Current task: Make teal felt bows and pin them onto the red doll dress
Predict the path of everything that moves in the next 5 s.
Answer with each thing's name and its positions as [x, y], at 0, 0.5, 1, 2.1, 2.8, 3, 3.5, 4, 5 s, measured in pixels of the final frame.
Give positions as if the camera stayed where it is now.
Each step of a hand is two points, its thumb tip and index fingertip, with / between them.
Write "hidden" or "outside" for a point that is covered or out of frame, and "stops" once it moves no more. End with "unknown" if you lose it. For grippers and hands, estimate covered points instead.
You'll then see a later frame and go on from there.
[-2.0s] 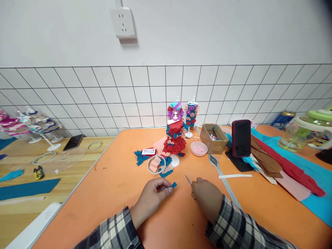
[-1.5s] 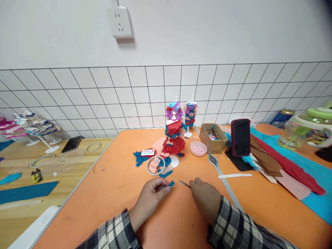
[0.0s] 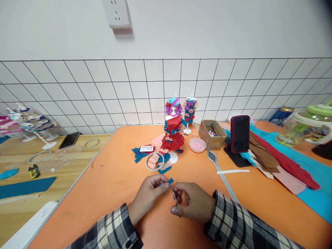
small metal scissors: [175, 198] [177, 199] [178, 197] [189, 186] [191, 189] [191, 189] [191, 189] [191, 189] hidden
small teal felt bow piece: [171, 181] [172, 184] [171, 184] [160, 183] [165, 175] [168, 177] [170, 181] [170, 180] [174, 188]
left hand: [171, 184]/[169, 187] [173, 189]/[171, 191] [174, 190]/[171, 194] [163, 176]/[163, 175] [168, 176]/[163, 177] [170, 180]/[163, 179] [173, 183]/[164, 183] [172, 182]/[165, 184] [176, 190]/[171, 189]
right hand: [173, 213]/[176, 202] [174, 213]/[177, 205] [176, 212]/[176, 207] [192, 189]/[187, 173] [203, 137]/[200, 135] [214, 131]/[210, 127] [204, 152]/[197, 148] [179, 166]/[178, 166] [172, 193]/[169, 188]

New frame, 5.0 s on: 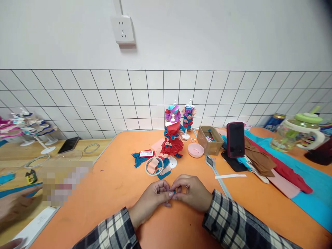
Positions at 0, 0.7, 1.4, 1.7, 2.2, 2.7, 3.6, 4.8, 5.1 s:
small metal scissors: hidden hidden hidden hidden [182, 185] [181, 186] [179, 197] [182, 202] [182, 202]
small teal felt bow piece: [173, 192] [167, 180] [171, 191] [173, 187] [170, 184] [167, 180] [171, 190] [171, 192] [171, 193]
left hand: [175, 194]/[171, 193] [170, 185]/[172, 181] [173, 193]/[175, 193] [173, 190]/[173, 190] [171, 187]/[171, 189] [169, 183]/[168, 184] [174, 195]/[172, 196] [173, 200]/[169, 202] [173, 200]/[170, 202]
right hand: [172, 197]/[169, 192] [169, 185]/[170, 184] [172, 192]/[170, 191] [177, 184]/[174, 179] [191, 190]/[188, 192] [183, 195]/[182, 192] [179, 215]/[178, 205] [177, 220]/[177, 213] [177, 220]/[179, 214]

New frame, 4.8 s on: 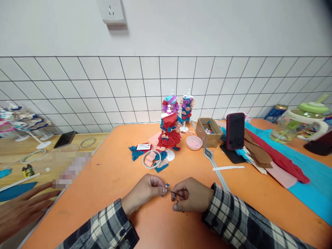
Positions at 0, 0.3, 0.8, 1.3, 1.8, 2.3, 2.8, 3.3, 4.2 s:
small metal scissors: [177, 196] [177, 196] [177, 195] [177, 189] [192, 171] [189, 170] stops
small teal felt bow piece: [168, 185] [168, 186] [168, 187] [166, 185] [166, 175] [163, 176] [165, 180] [168, 185] [169, 186]
tiny teal felt offcut: hidden hidden hidden [169, 179] [177, 184] [193, 152] [207, 124] hidden hidden
left hand: [169, 192]/[166, 194] [169, 193]/[166, 195] [170, 194]/[166, 196] [171, 189]/[168, 192] [165, 177]/[168, 174] [166, 177]/[163, 180] [165, 177]/[166, 176] [170, 181]/[168, 182] [171, 185]/[170, 186]
right hand: [173, 212]/[173, 204] [173, 211]/[175, 206] [175, 210]/[173, 202] [178, 199]/[174, 191] [193, 180]/[192, 168] [178, 182]/[174, 183] [212, 130]/[206, 126] [170, 182]/[170, 180] [170, 182]/[171, 183]

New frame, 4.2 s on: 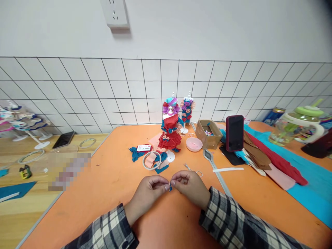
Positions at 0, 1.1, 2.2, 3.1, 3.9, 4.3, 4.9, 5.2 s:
left hand: [172, 186]/[171, 187] [169, 182]/[171, 178] [169, 182]/[167, 182] [170, 186]/[169, 186] [170, 181]/[170, 181] [169, 182]/[170, 183] [170, 183]/[170, 184] [171, 185]/[172, 182]
right hand: [171, 183]/[171, 184] [172, 184]/[173, 185] [172, 181]/[171, 180] [171, 187]/[171, 187] [172, 179]/[173, 181] [172, 183]/[171, 176] [171, 183]/[172, 183] [170, 180]/[173, 182]

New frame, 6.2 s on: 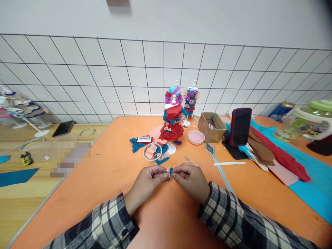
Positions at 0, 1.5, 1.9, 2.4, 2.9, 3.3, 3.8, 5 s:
right hand: [173, 174]/[170, 175] [175, 178]/[173, 179] [171, 178]/[171, 176] [175, 178]/[175, 178] [171, 179]/[172, 177] [171, 177]/[172, 177] [169, 180]/[171, 178] [172, 174]/[172, 172]

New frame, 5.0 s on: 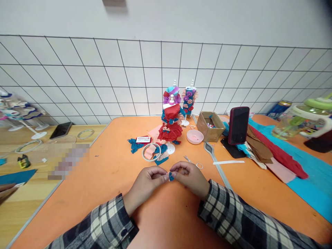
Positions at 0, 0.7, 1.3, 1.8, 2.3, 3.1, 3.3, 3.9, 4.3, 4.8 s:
small teal felt bow piece: [171, 176] [170, 171] [174, 171] [170, 176] [170, 170] [171, 170] [171, 169] [170, 170] [171, 173] [170, 171]
left hand: [171, 177]/[170, 178] [171, 175]/[170, 173] [167, 177]/[167, 166] [164, 176]/[167, 176] [167, 173]/[166, 174] [169, 173]/[168, 174] [171, 176]/[169, 171] [171, 176]/[171, 177] [172, 178]/[172, 183] [171, 176]/[172, 181]
right hand: [171, 174]/[171, 173] [171, 173]/[172, 173] [178, 173]/[175, 173] [173, 185]/[174, 166] [172, 173]/[174, 172] [172, 171]/[173, 171] [171, 171]/[173, 172] [170, 174]/[170, 171] [173, 176]/[173, 176] [171, 177]/[170, 175]

